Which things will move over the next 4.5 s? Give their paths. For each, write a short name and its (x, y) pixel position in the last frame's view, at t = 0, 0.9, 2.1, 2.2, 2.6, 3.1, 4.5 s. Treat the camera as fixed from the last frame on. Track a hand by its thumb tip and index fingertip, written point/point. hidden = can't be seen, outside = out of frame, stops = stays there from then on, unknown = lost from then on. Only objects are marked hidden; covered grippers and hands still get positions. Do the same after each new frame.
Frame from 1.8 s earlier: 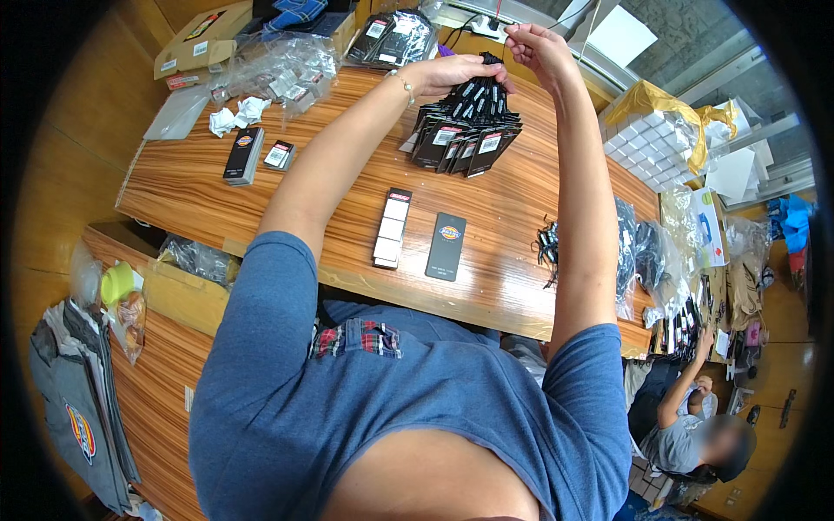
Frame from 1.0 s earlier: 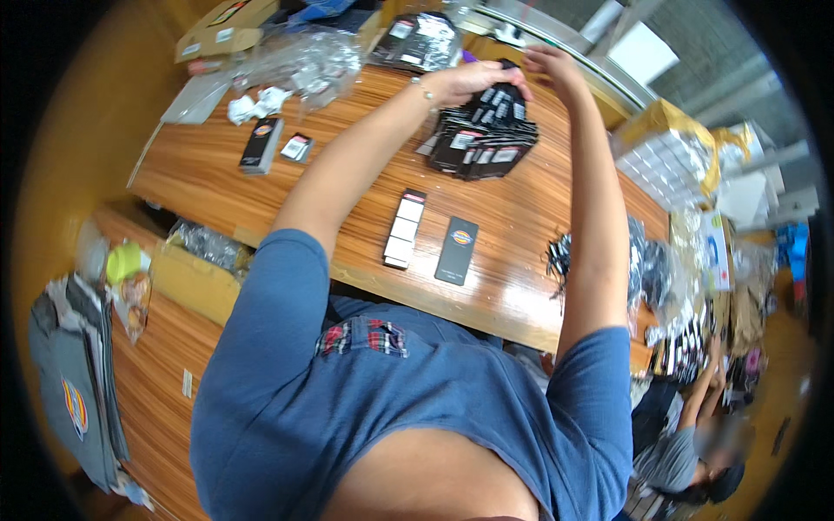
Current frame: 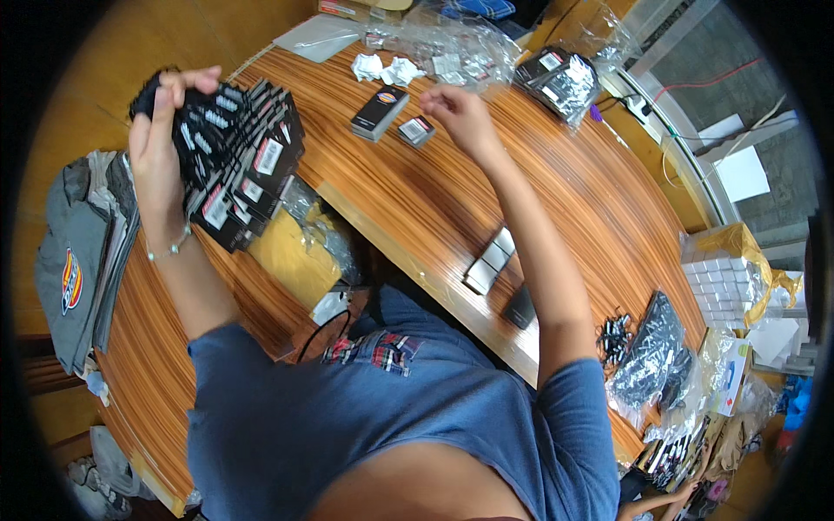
bunch of black hang tags with strings: (235, 154) (319, 175) (407, 186) (408, 185) (411, 183) (410, 183) (437, 165)
thin yellow rubber band: hidden hidden (445, 112) (445, 111) (449, 119) (451, 135) hidden
left hand: (162, 84)/(180, 102) (285, 104)/(295, 135) (425, 109)/(431, 133) (429, 112)/(434, 134) (424, 111)/(430, 135) (421, 109)/(415, 130) (461, 107)/(467, 102)
right hand: (425, 103)/(422, 100) (443, 89)/(444, 87) (457, 116)/(466, 102) (453, 109)/(465, 96) (454, 125)/(459, 110) (495, 125)/(483, 134) (463, 110)/(456, 88)

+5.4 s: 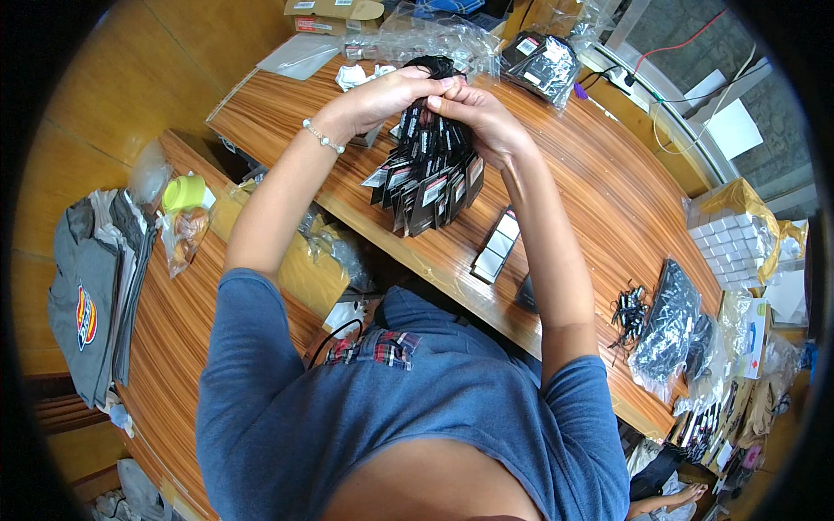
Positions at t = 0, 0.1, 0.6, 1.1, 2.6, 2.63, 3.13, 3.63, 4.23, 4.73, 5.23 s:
bunch of black hang tags with strings: (427, 159) (427, 159) (420, 159) (418, 163) (434, 162) (434, 162) (438, 170) (441, 173) (437, 164) stops
thin yellow rubber band: hidden hidden hidden hidden hidden hidden hidden (440, 102) (444, 110) (455, 110) hidden
left hand: (447, 81)/(450, 98) (447, 79)/(451, 96) (454, 82)/(457, 95) (457, 73)/(457, 94) (415, 35)/(428, 31) (424, 51)/(436, 49) (433, 103)/(437, 95) (441, 97)/(431, 104) (427, 109)/(405, 105) (436, 117)/(413, 111) (444, 117)/(420, 110)
right hand: (432, 102)/(424, 101) (429, 100)/(427, 98) (432, 94)/(426, 94) (430, 91)/(421, 93) (435, 92)/(425, 108) (435, 93)/(424, 108) (441, 109)/(423, 118) (450, 116)/(431, 126) (457, 103)/(447, 102) (470, 99)/(463, 90) (464, 100)/(459, 89)

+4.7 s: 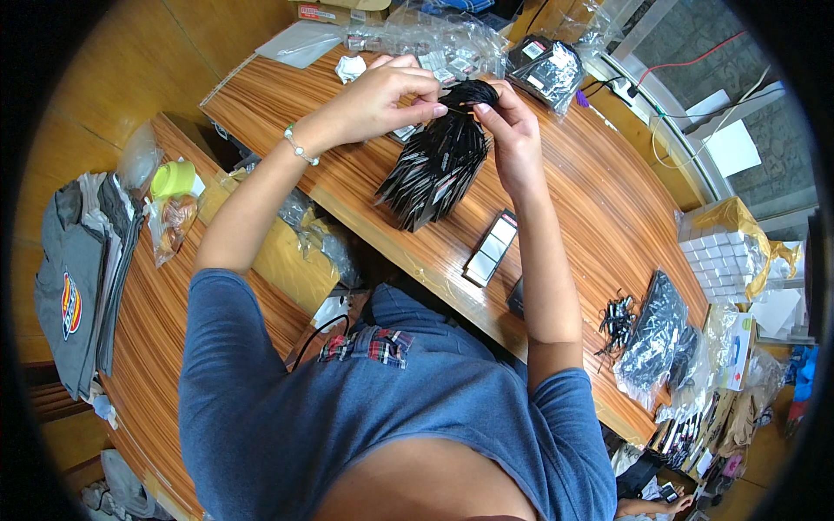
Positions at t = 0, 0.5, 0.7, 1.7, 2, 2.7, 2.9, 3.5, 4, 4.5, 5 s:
thin yellow rubber band: (460, 111) hidden hidden (467, 67) (464, 65) (479, 92) (485, 93) (501, 95) (493, 99) (509, 92) (493, 103)
left hand: (440, 117)/(416, 108) (448, 118)/(423, 108) (449, 115)/(425, 109) (465, 78)/(477, 63) (470, 85)/(477, 61) (489, 113)/(482, 94) (482, 108)/(481, 86) (487, 106)/(491, 89) (463, 80)/(468, 70) (464, 85)/(473, 76) (473, 81)/(476, 81)
right hand: (476, 101)/(470, 91) (470, 101)/(466, 89) (477, 95)/(475, 77) (488, 92)/(491, 97) (486, 91)/(489, 94) (552, 81)/(559, 77) (485, 115)/(493, 112) (501, 103)/(510, 104) (510, 95)/(504, 97) (521, 93)/(516, 92) (512, 101)/(509, 104)

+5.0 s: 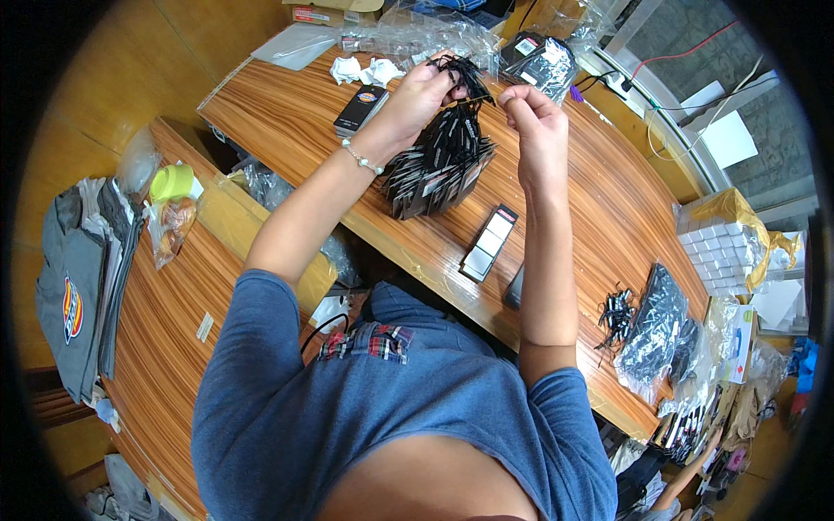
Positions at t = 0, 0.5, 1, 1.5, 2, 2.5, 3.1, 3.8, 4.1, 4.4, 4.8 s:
bunch of black hang tags with strings: (440, 156) (441, 163) (446, 167) (445, 170) (446, 166) (449, 161) (466, 167) (462, 160) stops
thin yellow rubber band: (485, 99) (483, 109) (490, 109) (491, 113) (506, 114) (510, 115) (516, 113) (523, 111) hidden hidden hidden
left hand: (464, 78)/(467, 78) (474, 90)/(472, 79) (464, 98)/(472, 94) (470, 116)/(472, 105) (470, 88)/(472, 84) (443, 59)/(449, 63) (474, 74)/(475, 75) (453, 67)/(455, 69) (450, 72)/(451, 73) (460, 57)/(459, 56) (493, 43)/(486, 37)
right hand: (504, 96)/(500, 99) (491, 109)/(491, 110) (501, 107)/(496, 105) (500, 106)/(497, 107) (516, 109)/(511, 108) (526, 110)/(520, 108) (510, 95)/(523, 104) (539, 92)/(529, 104) (545, 94)/(523, 91) (500, 103)/(501, 80) (474, 107)/(488, 90)

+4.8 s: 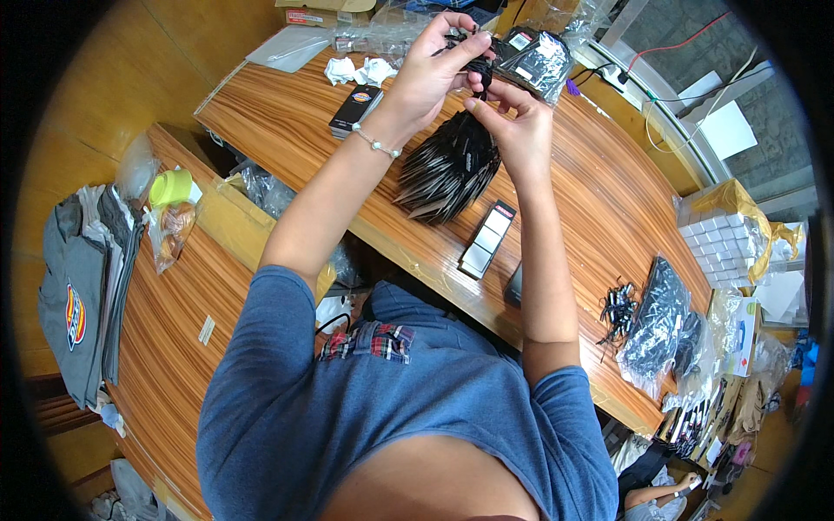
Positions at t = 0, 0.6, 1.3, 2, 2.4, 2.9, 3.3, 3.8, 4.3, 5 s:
bunch of black hang tags with strings: (452, 156) (451, 155) (453, 158) (453, 162) (452, 162) (447, 158) (446, 154) (450, 139) (488, 149) (497, 155)
thin yellow rubber band: hidden hidden hidden hidden (485, 95) (482, 83) (492, 78) (505, 71) (520, 64) (537, 72)
left hand: (483, 38)/(476, 32) (448, 53)/(447, 37) (424, 66)/(421, 50) (470, 88)/(475, 79) (476, 100)/(477, 96) (475, 94)/(476, 93) (406, 65)/(419, 56) (482, 86)/(479, 51) (518, 76)/(525, 61) (533, 89)/(538, 69)
right hand: (468, 103)/(481, 85) (475, 100)/(483, 87) (481, 103)/(486, 90) (482, 105)/(481, 93) (488, 104)/(493, 99) (488, 96)/(486, 79) (478, 106)/(470, 85) (488, 68)/(485, 51) (539, 69)/(526, 31) (544, 82)/(543, 64)

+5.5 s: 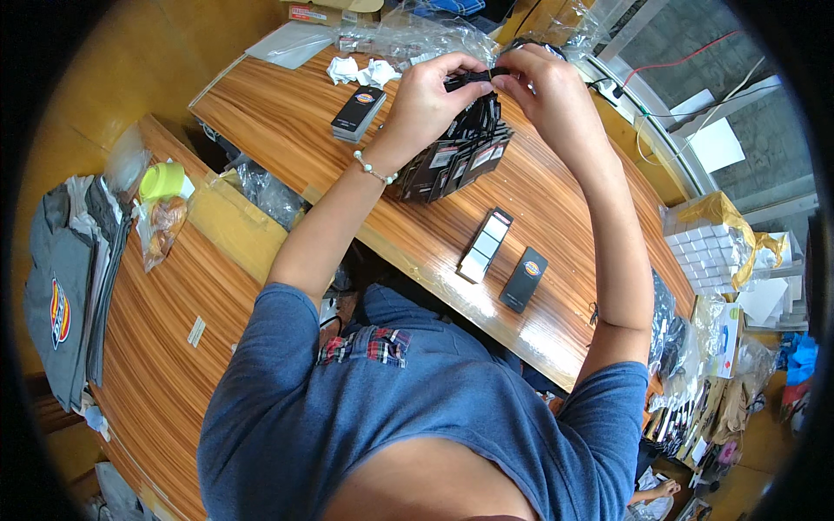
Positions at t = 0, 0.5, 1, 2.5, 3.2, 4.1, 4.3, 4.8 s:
bunch of black hang tags with strings: (456, 148) (452, 147) (451, 151) (450, 151) (454, 153) (460, 166) stops
thin yellow rubber band: (490, 76) (479, 89) (483, 88) (476, 95) hidden (480, 119) (476, 119) hidden
left hand: (490, 88)/(483, 72) (469, 97)/(468, 80) (469, 92)/(471, 74) (461, 106)/(454, 100) (468, 113)/(452, 103) (479, 126)/(448, 121) (481, 132)/(450, 122) (474, 132)/(446, 121)
right hand: (500, 80)/(507, 66) (491, 95)/(490, 78) (490, 93)/(490, 80) (488, 85)/(486, 85) (497, 92)/(492, 93) (492, 98)/(481, 87) (493, 94)/(484, 85) (489, 117)/(477, 95)

